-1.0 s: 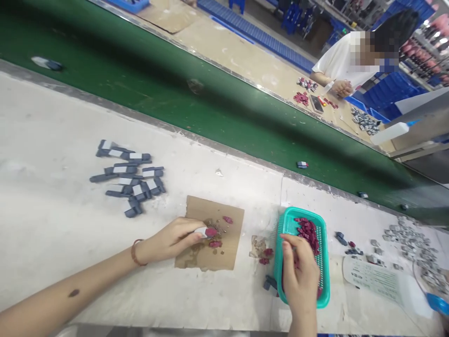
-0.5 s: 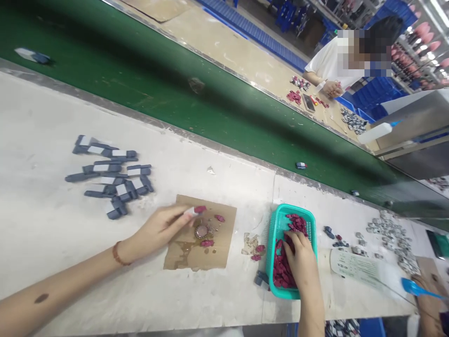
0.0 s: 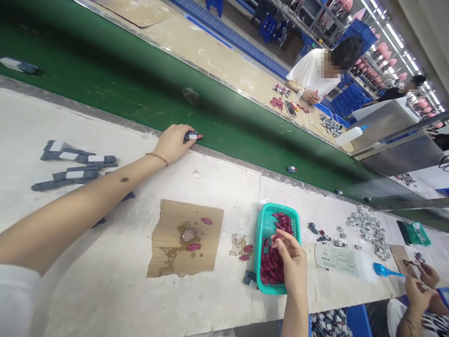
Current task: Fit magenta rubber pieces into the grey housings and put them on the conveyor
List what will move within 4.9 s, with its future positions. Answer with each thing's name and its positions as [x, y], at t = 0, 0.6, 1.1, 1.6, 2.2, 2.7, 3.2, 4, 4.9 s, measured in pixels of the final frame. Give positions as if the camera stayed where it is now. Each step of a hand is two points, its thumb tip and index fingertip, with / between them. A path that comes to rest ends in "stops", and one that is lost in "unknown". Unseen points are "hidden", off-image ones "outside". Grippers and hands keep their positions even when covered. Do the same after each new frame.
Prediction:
grey housing with magenta insert: [192, 136] [201, 129] stops
grey housing: [19, 66] [19, 66] [79, 81] [160, 188] [159, 209] [158, 216] [159, 220] [163, 238] [202, 132]
magenta rubber piece: [275, 241] [227, 232] [194, 230] [187, 229] [196, 226] [176, 221] [173, 223] [173, 238] [209, 132]
left hand: [195, 140]/[197, 135] [110, 102]/[99, 78] [91, 78]/[95, 84] [169, 196]/[167, 189] [166, 213]/[172, 208] [158, 212]/[172, 212] [163, 215]/[175, 217] [167, 240]/[184, 232] [205, 137]/[208, 131]
right hand: [276, 237]/[274, 233] [226, 231]/[223, 232] [195, 230]/[190, 239] [190, 227]/[186, 239] [200, 218]/[196, 225] [177, 218]/[176, 219] [175, 220]/[171, 227] [177, 232]/[174, 240] [271, 249]/[265, 248]

